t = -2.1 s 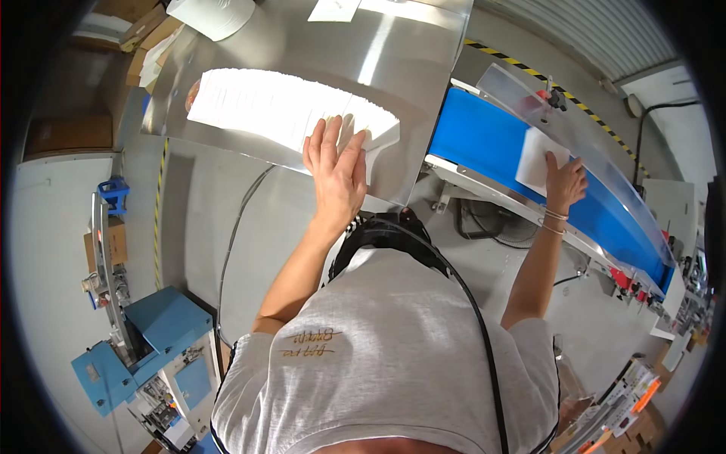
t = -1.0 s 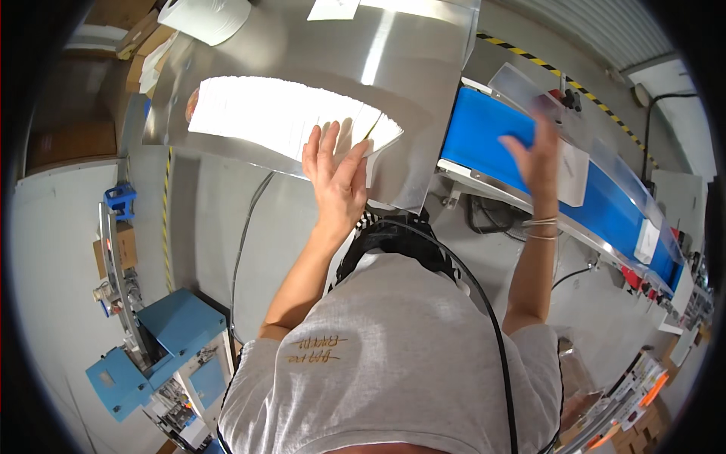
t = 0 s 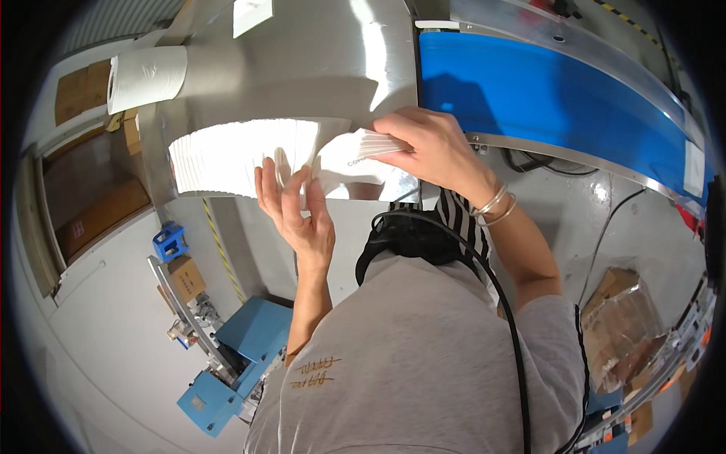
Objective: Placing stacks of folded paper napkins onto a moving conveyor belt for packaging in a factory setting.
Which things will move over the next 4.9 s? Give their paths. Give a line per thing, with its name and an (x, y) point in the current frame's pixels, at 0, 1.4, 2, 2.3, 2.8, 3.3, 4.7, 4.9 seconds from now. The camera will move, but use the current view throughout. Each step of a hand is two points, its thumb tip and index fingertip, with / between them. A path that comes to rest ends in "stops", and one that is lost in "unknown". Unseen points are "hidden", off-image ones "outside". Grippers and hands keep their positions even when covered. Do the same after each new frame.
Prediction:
white napkin stack: (363, 152) (693, 304) (693, 304) (693, 304) (693, 304) hidden hidden hidden
white napkin stack: hidden (384, 122) (604, 114) (604, 114) (604, 114) (604, 114) hidden hidden
white napkin stack: hidden hidden (325, 135) (399, 113) (585, 108) (585, 108) hidden hidden
left hand: (316, 184)/(302, 165) (301, 169)/(287, 153) (307, 170)/(305, 152) (300, 165)/(282, 147) (300, 165)/(296, 150) (300, 166)/(299, 153) (302, 168)/(303, 146) (305, 165)/(302, 145)
right hand: (382, 156)/(377, 133) (410, 75)/(419, 70) (360, 142)/(340, 101) (412, 79)/(419, 70) (420, 94)/(414, 48) (331, 138)/(311, 108) (336, 132)/(317, 105) (339, 133)/(319, 111)

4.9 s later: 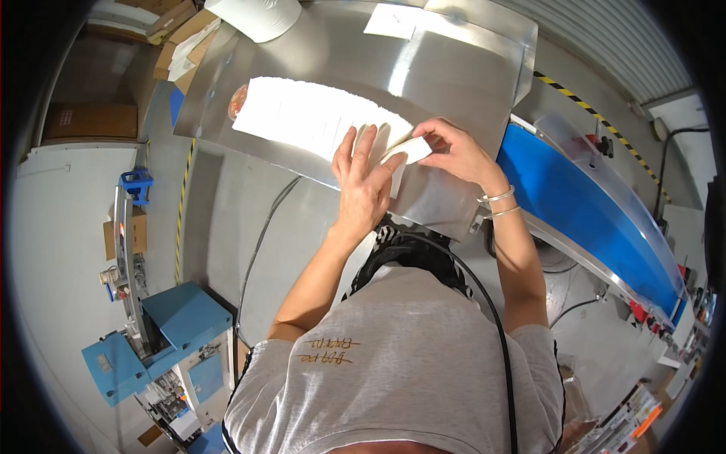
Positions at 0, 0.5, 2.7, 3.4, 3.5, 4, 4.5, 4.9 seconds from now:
white napkin stack: (411, 151) (532, 173) hidden hidden hidden hidden hidden hidden
white napkin stack: hidden hidden (524, 172) (614, 195) stops
white napkin stack: hidden hidden hidden (420, 101) (427, 93) (550, 172) (627, 227) (627, 227)
white napkin stack: hidden hidden hidden hidden hidden (369, 130) (417, 140) (558, 188)
left hand: (386, 171)/(398, 154) (382, 165)/(382, 142) (351, 161)/(353, 135) (354, 163)/(360, 149) (352, 159)/(354, 142) (346, 156)/(352, 137) (345, 150)/(338, 124) (344, 147)/(347, 129)
right hand: (422, 161)/(416, 137) (550, 176)/(554, 169) (543, 192)/(550, 175) (392, 156)/(392, 131) (414, 150)/(417, 136) (546, 166)/(569, 156) (446, 141)/(450, 137) (566, 179)/(590, 178)

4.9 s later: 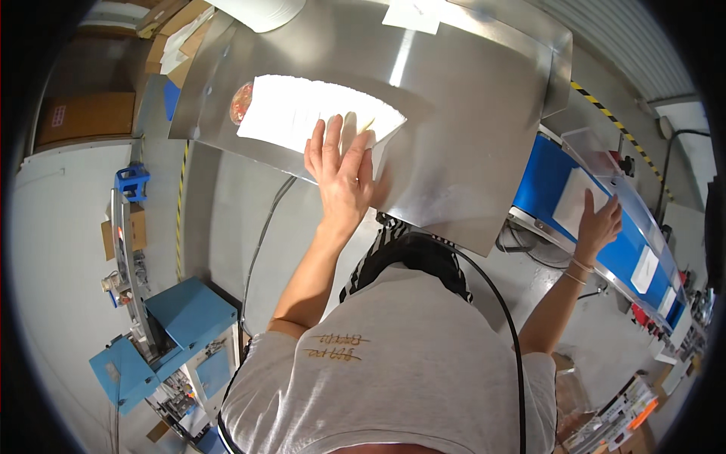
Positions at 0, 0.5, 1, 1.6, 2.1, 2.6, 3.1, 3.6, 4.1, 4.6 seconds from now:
white napkin stack: (579, 202) (648, 286) (648, 286) (648, 286) (648, 286) (648, 286) hidden hidden hidden hidden
white napkin stack: hidden (388, 163) (575, 203) (646, 318) (646, 318) (646, 318) (646, 318) (646, 318) hidden hidden
white napkin stack: hidden hidden hidden (291, 158) (513, 163) (607, 317) stops
white napkin stack: hidden hidden hidden hidden hidden (371, 124) (521, 169) (610, 290) stops
white napkin stack: hidden hidden hidden hidden hidden hidden hidden (362, 119) (505, 165) (644, 301)
left hand: (364, 155)/(368, 136) (367, 152)/(359, 126) (355, 146)/(358, 125) (353, 154)/(368, 140) (332, 143)/(334, 120) (343, 145)/(350, 132) (335, 140)/(332, 116) (334, 141)/(341, 126) (323, 134)/(321, 112) (321, 136)/(328, 121)
right hand: (583, 188)/(606, 188) (438, 141)/(441, 123) (576, 174)/(600, 177) (394, 141)/(393, 106) (527, 148)/(530, 144) (436, 140)/(438, 108) (543, 171)/(548, 158) (410, 132)/(412, 97) (535, 161)/(539, 153) (422, 140)/(425, 103)

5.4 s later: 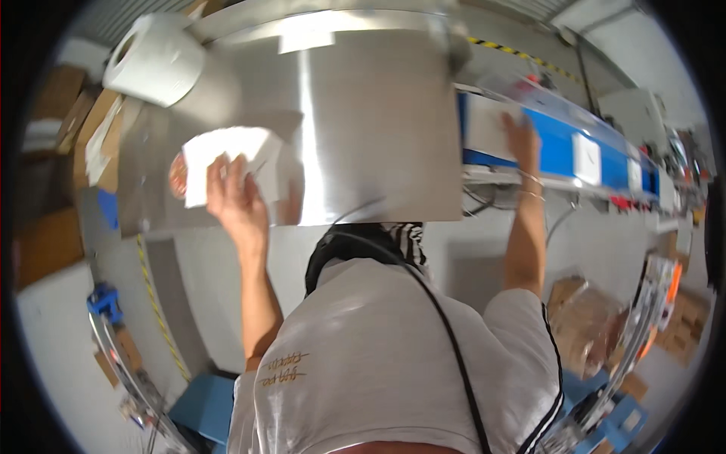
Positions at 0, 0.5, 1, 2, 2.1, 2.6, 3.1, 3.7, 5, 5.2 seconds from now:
white napkin stack: (491, 127) (616, 176) (616, 176) (616, 176) (616, 176) (616, 176) hidden hidden hidden hidden
white napkin stack: hidden (275, 146) (494, 121) (570, 146) (570, 146) (570, 146) (570, 146) (570, 146) hidden hidden
white napkin stack: hidden hidden hidden (494, 129) (503, 130) (659, 183) stops
white napkin stack: hidden hidden hidden hidden hidden (210, 155) (448, 123) (633, 168) stops
white napkin stack: hidden hidden hidden hidden hidden (205, 149) (243, 143) (387, 134) (388, 131) (391, 130)
left hand: (247, 177)/(243, 154) (266, 173)/(255, 153) (244, 179)/(238, 157) (241, 180)/(233, 158) (239, 179)/(232, 157) (255, 173)/(230, 152) (254, 179)/(230, 156) (389, 181)/(400, 156) (378, 172)/(387, 150) (377, 173)/(390, 153)
right hand: (502, 125)/(517, 117) (295, 151)/(280, 119) (503, 121)/(509, 113) (509, 124)/(517, 119) (514, 122)/(532, 115) (276, 151)/(261, 129) (457, 115)/(451, 107) (462, 158)/(469, 118) (468, 151)/(473, 113) (425, 161)/(420, 120)

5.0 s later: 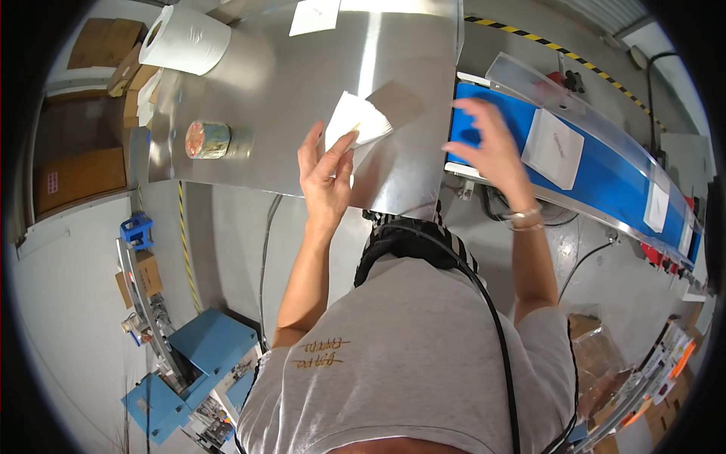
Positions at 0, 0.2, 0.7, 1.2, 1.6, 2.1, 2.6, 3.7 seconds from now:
white napkin stack: (373, 126) (378, 131) (404, 140) (581, 162) (635, 203) (635, 203) (635, 203) hidden
white napkin stack: (346, 117) (351, 116) (351, 122) (378, 152) (412, 188) (471, 203) (543, 171) (645, 234)
left hand: (348, 155)/(354, 135) (349, 156)/(358, 138) (351, 150)/(328, 130) (322, 170)/(324, 150) (341, 182)/(346, 162) (416, 175)/(419, 160) (470, 149)/(470, 131) (468, 203)/(473, 201)
right hand: (455, 145)/(463, 104) (397, 150)/(395, 107) (430, 132)/(430, 116) (556, 127)/(568, 117) (434, 118)/(398, 131) (512, 119)/(436, 130) (541, 158)/(539, 145) (436, 244)/(445, 240)

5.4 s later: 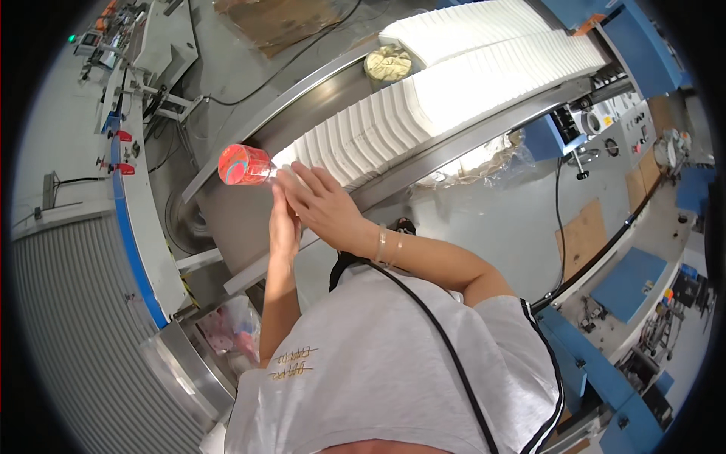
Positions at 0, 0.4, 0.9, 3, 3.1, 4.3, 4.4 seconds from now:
long row of folded napkins: (380, 127) (380, 127) (417, 117) (320, 179) (315, 182) (282, 198) (289, 193)
red cylindrical can: (244, 166) (244, 166) (244, 166) (244, 166) (244, 166) (238, 161) (228, 170)
left hand: (273, 187)/(286, 180) (282, 176)/(293, 168) (286, 178)/(280, 171) (249, 225)/(245, 213) (245, 230)/(241, 218) (239, 235)/(230, 224) (241, 231)/(233, 218)
right hand: (305, 213)/(293, 187) (491, 118)/(501, 106) (518, 105)/(524, 89) (407, 147)/(420, 114) (397, 151)/(410, 117) (252, 169)/(251, 140) (246, 185)/(235, 171)

